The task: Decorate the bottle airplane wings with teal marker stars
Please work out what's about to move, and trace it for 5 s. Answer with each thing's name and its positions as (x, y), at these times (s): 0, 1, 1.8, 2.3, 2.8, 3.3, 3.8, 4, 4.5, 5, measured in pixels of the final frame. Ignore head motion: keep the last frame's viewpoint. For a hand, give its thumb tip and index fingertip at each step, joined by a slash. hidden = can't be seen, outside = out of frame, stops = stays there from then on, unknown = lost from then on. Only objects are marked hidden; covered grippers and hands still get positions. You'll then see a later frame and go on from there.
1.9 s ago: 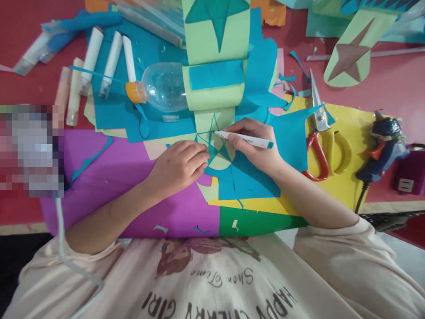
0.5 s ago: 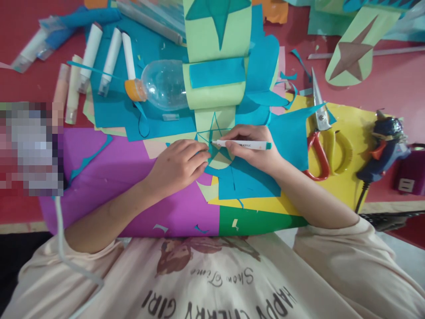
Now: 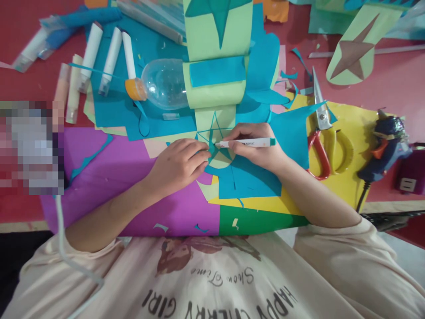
white marker with teal end: (246, 143) (246, 137) (245, 141) (246, 140) (247, 142) (253, 141) (259, 133) (248, 136) (248, 136) (252, 133)
right hand: (224, 143)/(227, 149) (223, 135)/(222, 136) (223, 139)/(220, 142) (224, 138)/(222, 144) (227, 140)/(225, 148) (232, 140)/(233, 151) (243, 122)/(234, 135) (227, 131)/(227, 133) (227, 132)/(227, 135) (231, 127)/(231, 133)

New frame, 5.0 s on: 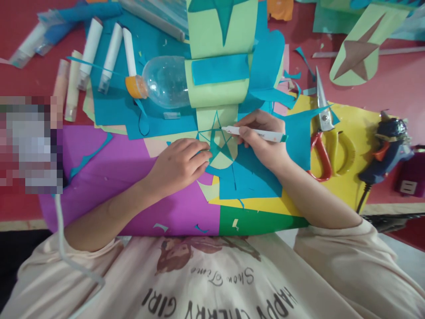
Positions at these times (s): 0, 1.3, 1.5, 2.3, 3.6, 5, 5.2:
right hand: (233, 127)/(232, 133) (234, 127)/(235, 133) (236, 124)/(237, 132) (232, 126)/(238, 138) (234, 120)/(237, 135) (237, 127)/(237, 142) (237, 122)/(237, 140)

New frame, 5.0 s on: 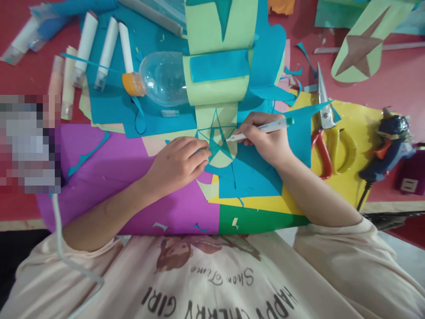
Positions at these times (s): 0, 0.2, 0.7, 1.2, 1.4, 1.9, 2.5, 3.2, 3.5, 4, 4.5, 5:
white marker with teal end: (260, 129) (261, 129) (260, 133) (253, 157) (252, 158) (255, 152) (254, 151) (250, 154) (254, 150) (249, 155) (250, 153) (253, 152)
right hand: (237, 125)/(236, 141) (237, 120)/(237, 139) (234, 132)/(231, 134) (227, 151)/(232, 156) (226, 151)/(233, 157) (228, 146)/(235, 154) (229, 145)/(234, 153) (226, 148)/(229, 155) (229, 144)/(232, 150) (225, 149)/(225, 154) (226, 146)/(226, 151) (227, 144)/(229, 151)

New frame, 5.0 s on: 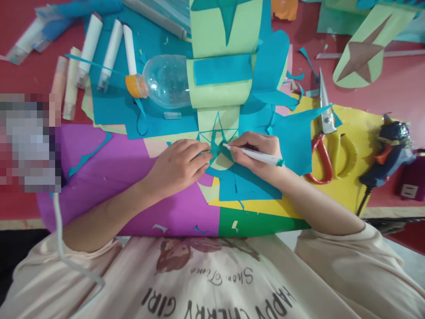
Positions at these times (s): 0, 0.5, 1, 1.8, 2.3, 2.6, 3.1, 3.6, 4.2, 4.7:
white marker with teal end: (254, 155) (260, 152) (252, 140) (252, 139) (250, 142) (250, 142) (250, 143) (256, 142) (251, 138) (251, 142)
right hand: (229, 147)/(231, 154) (230, 145)/(236, 153) (222, 135)/(227, 136) (223, 135)/(225, 139) (223, 139)/(225, 147) (222, 137)/(224, 145) (221, 140)/(224, 148) (227, 139)/(233, 150) (223, 132)/(227, 138) (223, 138)/(227, 147)

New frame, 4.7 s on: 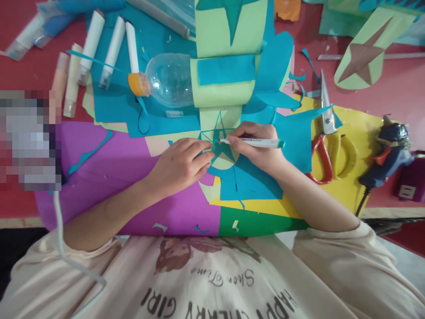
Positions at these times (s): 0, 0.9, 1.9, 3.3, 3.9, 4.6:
right hand: (225, 138)/(229, 147) (228, 138)/(235, 148) (228, 138)/(233, 149) (228, 135)/(232, 143) (228, 130)/(234, 138) (228, 137)/(235, 147)

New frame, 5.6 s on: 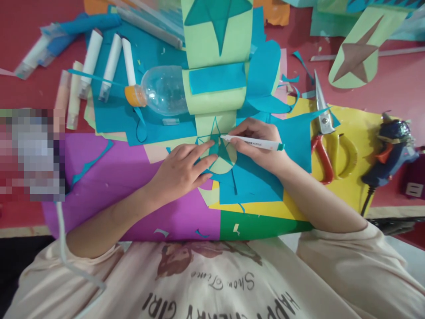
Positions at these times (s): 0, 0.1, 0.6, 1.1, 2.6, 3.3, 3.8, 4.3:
white marker with teal end: (252, 142) (251, 142) (254, 145) (252, 141) (264, 137) (256, 139) (258, 140) (261, 140)
right hand: (224, 141)/(229, 141) (224, 140)/(229, 141) (224, 144)/(232, 149) (227, 139)/(229, 141) (235, 131)/(238, 136) (228, 135)/(230, 139) (231, 139)/(234, 143) (234, 140)/(236, 149)

